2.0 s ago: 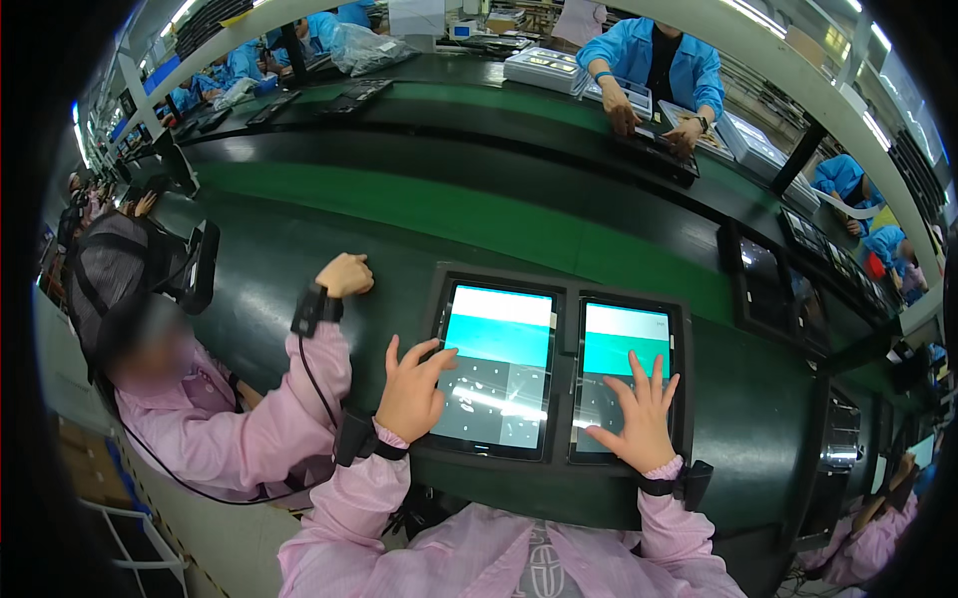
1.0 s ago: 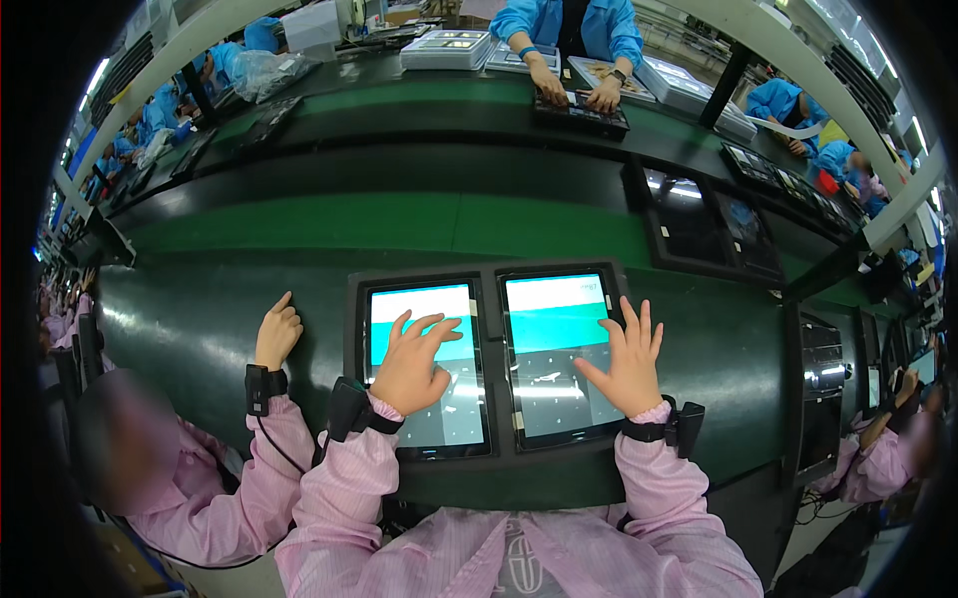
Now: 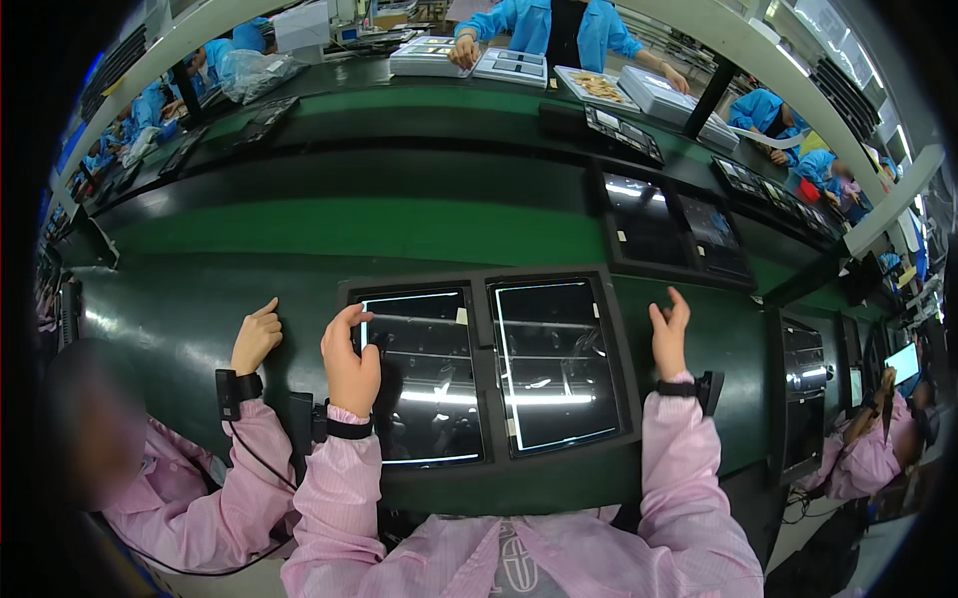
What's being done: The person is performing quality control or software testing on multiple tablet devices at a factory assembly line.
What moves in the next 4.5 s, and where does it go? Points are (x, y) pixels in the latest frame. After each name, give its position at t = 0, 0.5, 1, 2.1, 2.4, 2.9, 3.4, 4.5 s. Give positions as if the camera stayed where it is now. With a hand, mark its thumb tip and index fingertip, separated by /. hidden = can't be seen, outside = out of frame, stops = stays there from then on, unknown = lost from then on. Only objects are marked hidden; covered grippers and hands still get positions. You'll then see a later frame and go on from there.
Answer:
black foam tray with two tablets: (686, 232) (686, 232) (666, 224) (721, 371) (722, 373) (706, 363) stops
left hand: (364, 348)/(361, 307) (346, 344)/(334, 308) (356, 341)/(343, 309) (360, 347)/(351, 296) (358, 349)/(342, 291) (370, 358)/(350, 297) (360, 358)/(325, 295) (358, 378)/(319, 315)
right hand: (650, 308)/(669, 289) (668, 283)/(694, 273) (664, 276)/(692, 273) (670, 374)/(693, 395) (673, 359)/(687, 377) (496, 361)/(514, 305) (503, 351)/(524, 292) (505, 380)/(515, 295)

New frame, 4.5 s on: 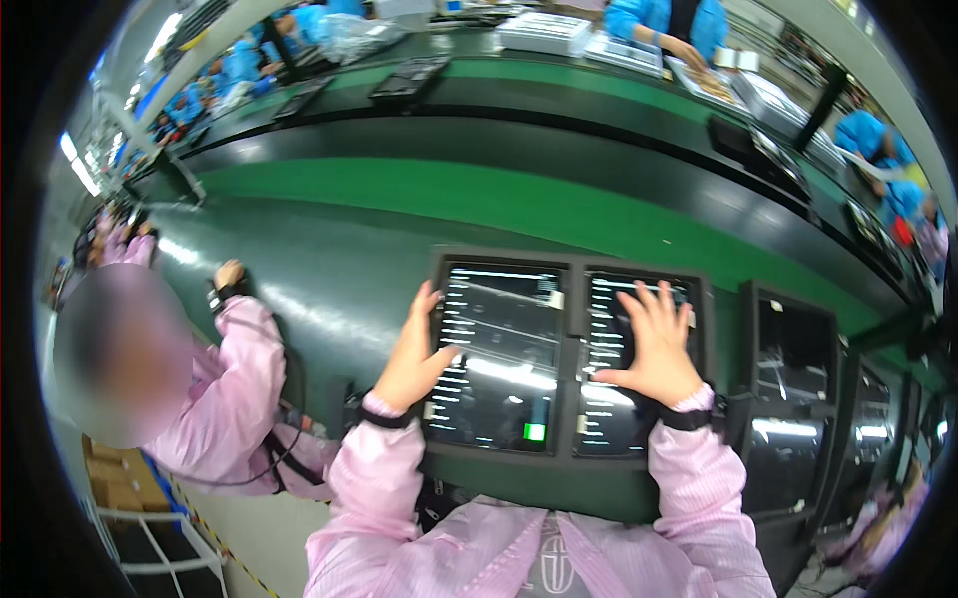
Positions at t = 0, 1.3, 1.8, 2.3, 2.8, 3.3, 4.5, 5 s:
left hand: (453, 350)/(424, 283) (433, 315)/(432, 253) (438, 378)/(427, 305) (425, 402)/(409, 323) (443, 326)/(432, 267) (433, 360)/(419, 296) (422, 332)/(422, 275) unknown
right hand: (598, 378)/(625, 295) (586, 347)/(617, 281) (580, 392)/(595, 302) (584, 375)/(604, 291) (585, 349)/(609, 291) (572, 412)/(570, 311) (571, 360)/(595, 292) (617, 345)/(638, 282)

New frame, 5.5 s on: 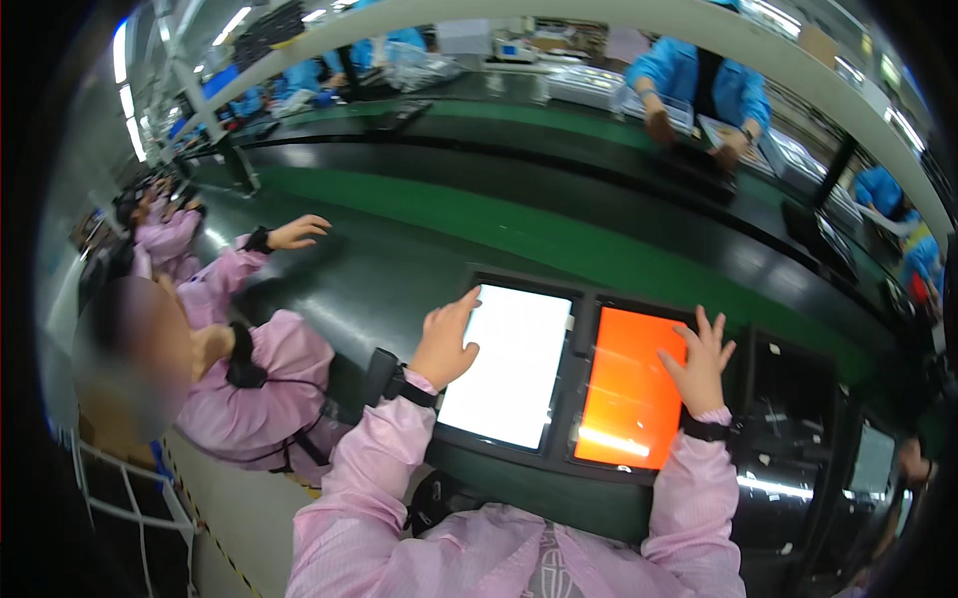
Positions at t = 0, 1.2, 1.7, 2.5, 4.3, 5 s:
black foam tray with two tablets: (576, 375) (576, 375) (576, 375) (576, 375) (537, 363) (330, 258)
left hand: (468, 343)/(474, 290) (510, 336)/(537, 287) (475, 328)/(473, 271) (441, 407)/(434, 336) (493, 514)/(521, 500) (483, 488)/(502, 455)
right hand: (662, 358)/(676, 333) (658, 372)/(679, 339) (639, 382)/(660, 341) (588, 448)/(594, 366) (698, 396)/(704, 364) (474, 296)/(490, 271)

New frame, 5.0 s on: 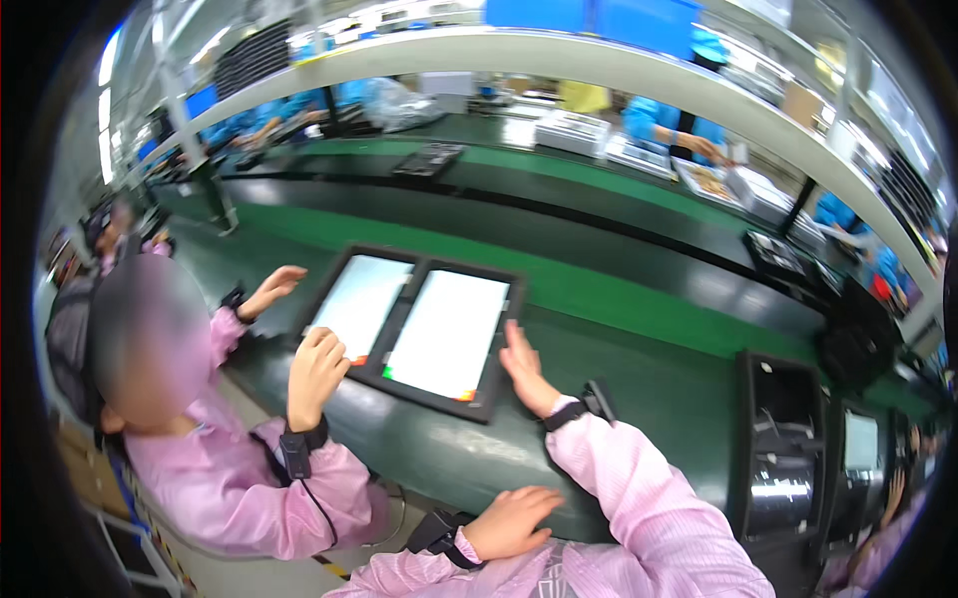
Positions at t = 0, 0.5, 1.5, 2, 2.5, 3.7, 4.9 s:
black foam tray with two tablets: (786, 456) (786, 456) (700, 430) (660, 425) stops
left hand: (547, 529)/(559, 495) (634, 490)/(648, 477) (599, 434)/(612, 413) (614, 403)/(623, 355) (626, 359)/(614, 334) (647, 510)/(636, 498) (628, 371)/(623, 340)
right hand: (506, 351)/(510, 324) (699, 434)/(726, 419) (616, 501)/(624, 485) (619, 521)/(629, 487) (703, 417)/(725, 405) (710, 409)/(724, 405) (715, 394)/(727, 386)

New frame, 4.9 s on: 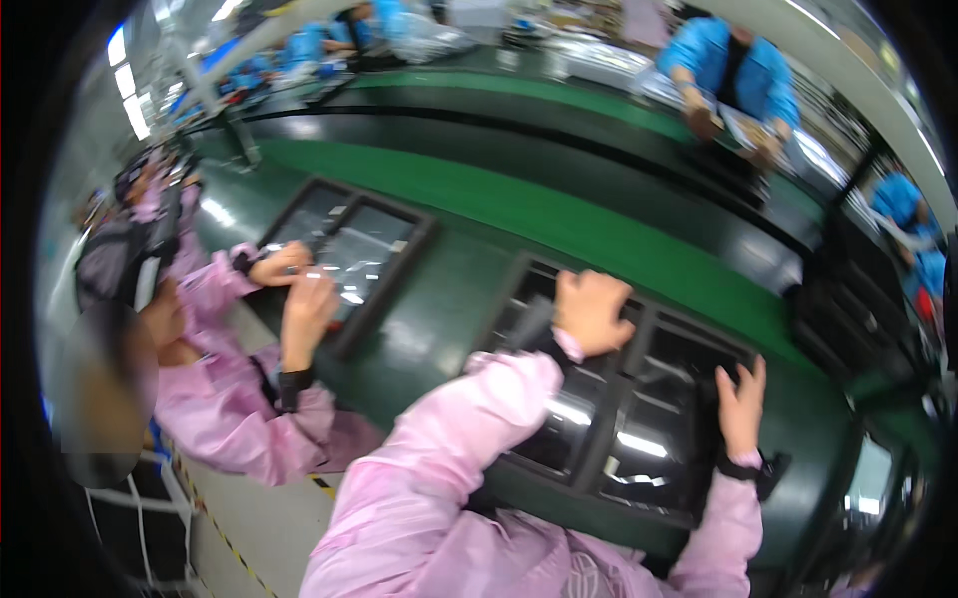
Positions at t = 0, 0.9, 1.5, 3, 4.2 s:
left hand: (622, 327)/(622, 290) (528, 310)/(526, 269) (504, 323)/(508, 271) (497, 351)/(499, 289) (478, 444)/(475, 371)
right hand: (721, 374)/(740, 368) (717, 390)/(734, 363) (722, 384)/(746, 352) (653, 410)/(683, 357) (638, 489)/(653, 401)

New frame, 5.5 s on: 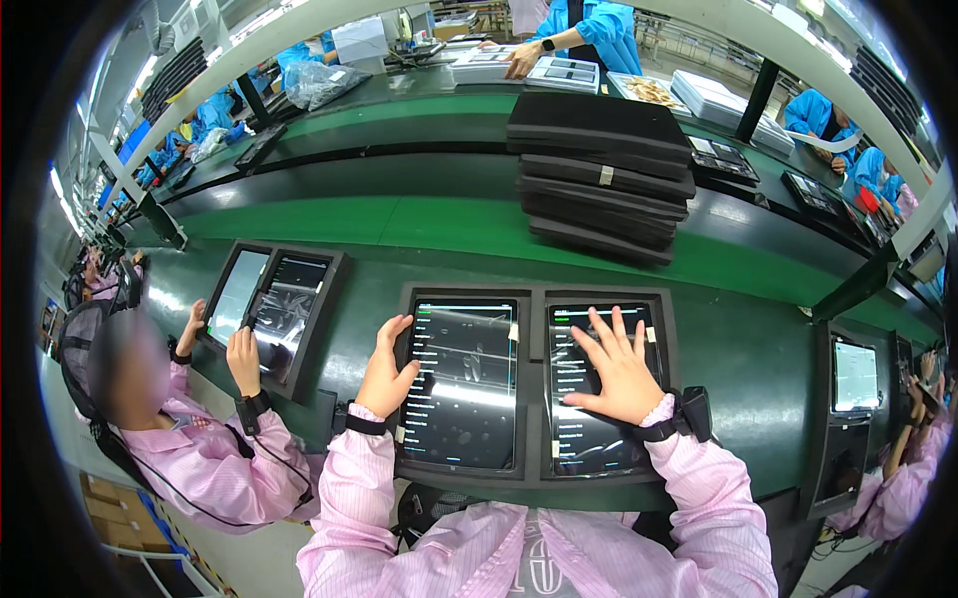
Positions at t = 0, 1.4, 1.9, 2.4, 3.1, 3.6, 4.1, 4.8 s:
left hand: (414, 365)/(398, 315) (430, 364)/(414, 307) (421, 433)/(378, 366) (412, 448)/(372, 368) (431, 399)/(411, 331) (435, 397)/(405, 329) (438, 395)/(407, 335) (439, 397)/(409, 337)
right hand: (567, 401)/(577, 330) (588, 395)/(601, 324) (572, 458)/(558, 378) (587, 398)/(598, 330) (590, 398)/(598, 348) (588, 402)/(592, 352) (588, 394)/(595, 345) (597, 383)/(608, 337)

